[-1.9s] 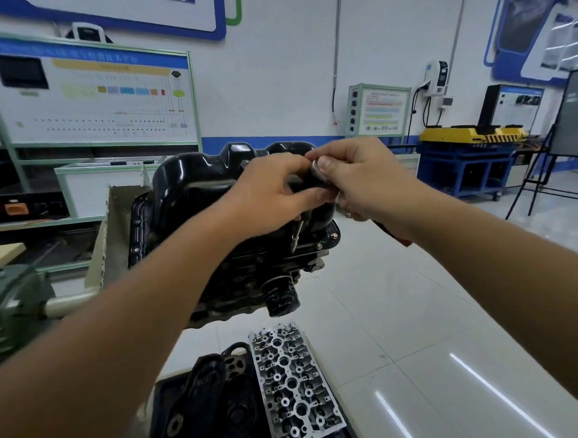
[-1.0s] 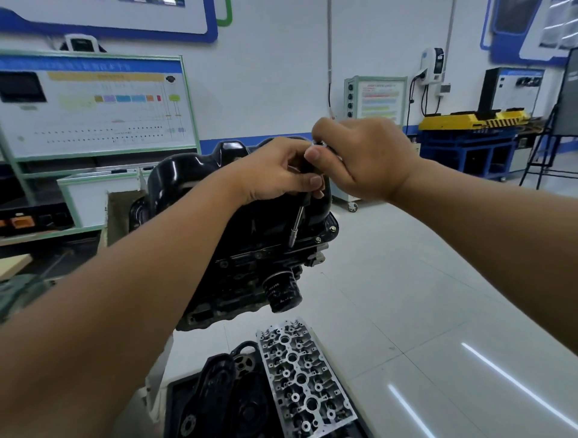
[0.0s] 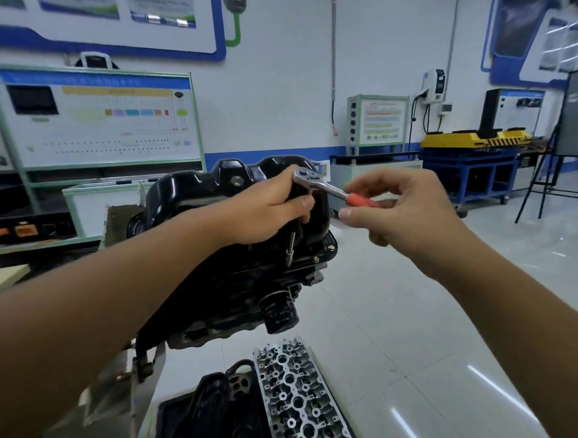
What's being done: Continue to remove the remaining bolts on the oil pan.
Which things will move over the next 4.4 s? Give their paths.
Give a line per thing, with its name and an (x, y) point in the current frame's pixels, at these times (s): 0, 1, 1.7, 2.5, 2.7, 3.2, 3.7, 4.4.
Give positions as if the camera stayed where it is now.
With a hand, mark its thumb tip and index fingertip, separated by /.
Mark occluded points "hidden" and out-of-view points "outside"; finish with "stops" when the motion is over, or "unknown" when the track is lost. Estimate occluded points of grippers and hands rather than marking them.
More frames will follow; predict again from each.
red-handled ratchet with black socket extension: (309, 180) (301, 176) (304, 167) (309, 175) (317, 176) (316, 173) (303, 178) (309, 176)
left hand: (313, 199)/(314, 199) (298, 219)/(307, 193) (301, 217)/(295, 207) (309, 226)/(304, 215) (306, 232)/(303, 213) (300, 228)/(305, 217) (305, 224)/(303, 210) (304, 227)/(304, 215)
right hand: (339, 215)/(344, 193) (308, 170)/(297, 172) (315, 161)/(303, 165) (300, 185)/(315, 177) (323, 173)/(308, 173) (324, 169)/(317, 166) (305, 188)/(307, 171) (314, 182)/(310, 173)

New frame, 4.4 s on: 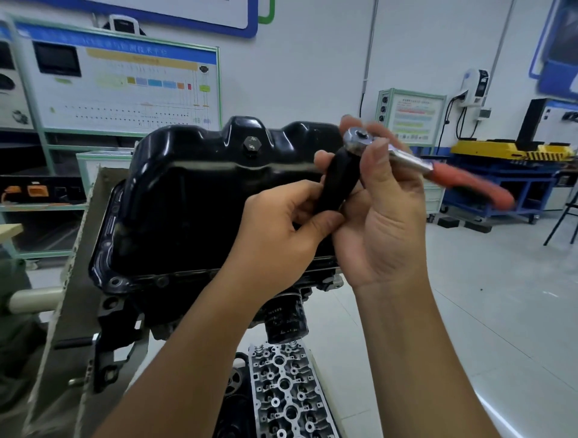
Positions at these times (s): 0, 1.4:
red-handled ratchet with black socket extension: (358, 141) (372, 140)
left hand: (337, 216)/(337, 200) (346, 217)/(340, 183)
right hand: (371, 146)/(361, 134) (390, 135)/(342, 140)

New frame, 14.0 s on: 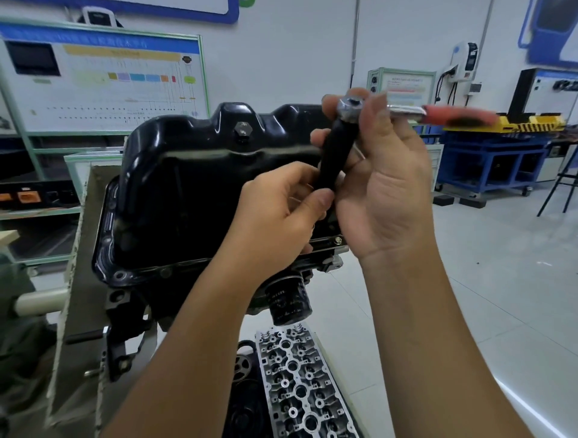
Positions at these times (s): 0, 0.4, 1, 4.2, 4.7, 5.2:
red-handled ratchet with black socket extension: (350, 109) (348, 109) (347, 105) (344, 108) (368, 115) (357, 109)
left hand: (329, 192)/(335, 183) (330, 197)/(335, 185) (331, 201)/(334, 179) (322, 201)/(333, 186) (326, 205)/(325, 194) (324, 207)/(335, 190)
right hand: (374, 98)/(342, 102) (369, 101)/(337, 102) (355, 86)/(339, 102) (354, 93)/(332, 116) (343, 94)/(333, 107) (361, 68)/(333, 101)

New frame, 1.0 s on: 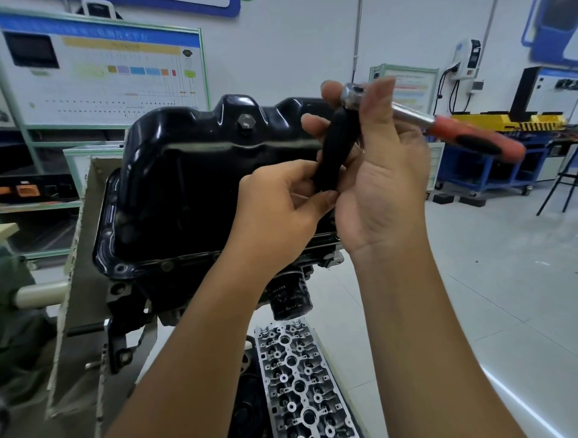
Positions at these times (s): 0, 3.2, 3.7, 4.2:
red-handled ratchet with black socket extension: (353, 97) (349, 100) (374, 108) (363, 102)
left hand: (334, 195)/(337, 173) (324, 196)/(336, 181) (328, 199)/(328, 188) (327, 202)/(339, 184)
right hand: (364, 75)/(344, 95) (362, 84)/(337, 109) (349, 85)/(338, 99) (369, 57)/(339, 94)

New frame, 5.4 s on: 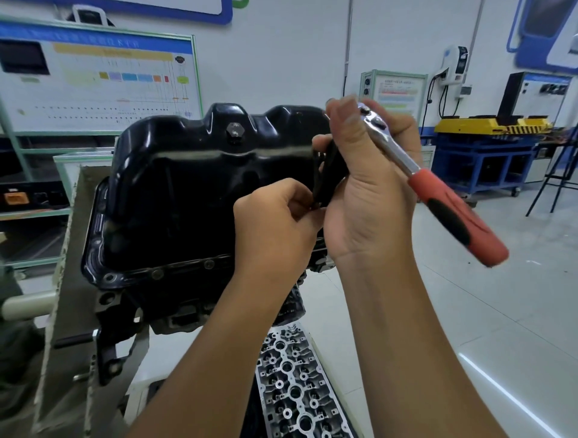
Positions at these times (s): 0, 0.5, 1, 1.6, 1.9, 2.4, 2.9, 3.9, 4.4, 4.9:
red-handled ratchet with black socket extension: (366, 117) (346, 113) (350, 110) (379, 116) (386, 123) (413, 142) (422, 146) (429, 161) (437, 163) (459, 160)
small oil pan bolt: hidden hidden hidden hidden hidden hidden (291, 249) (301, 248) (286, 279) hidden
left hand: (320, 211)/(319, 207) (317, 209)/(323, 203) (317, 210)/(322, 203) (329, 209)/(329, 201) (326, 207)/(324, 204) (303, 261)/(305, 258) (298, 263)/(306, 254) (301, 239)/(312, 247) (290, 241)/(309, 249) (309, 252)/(318, 262)

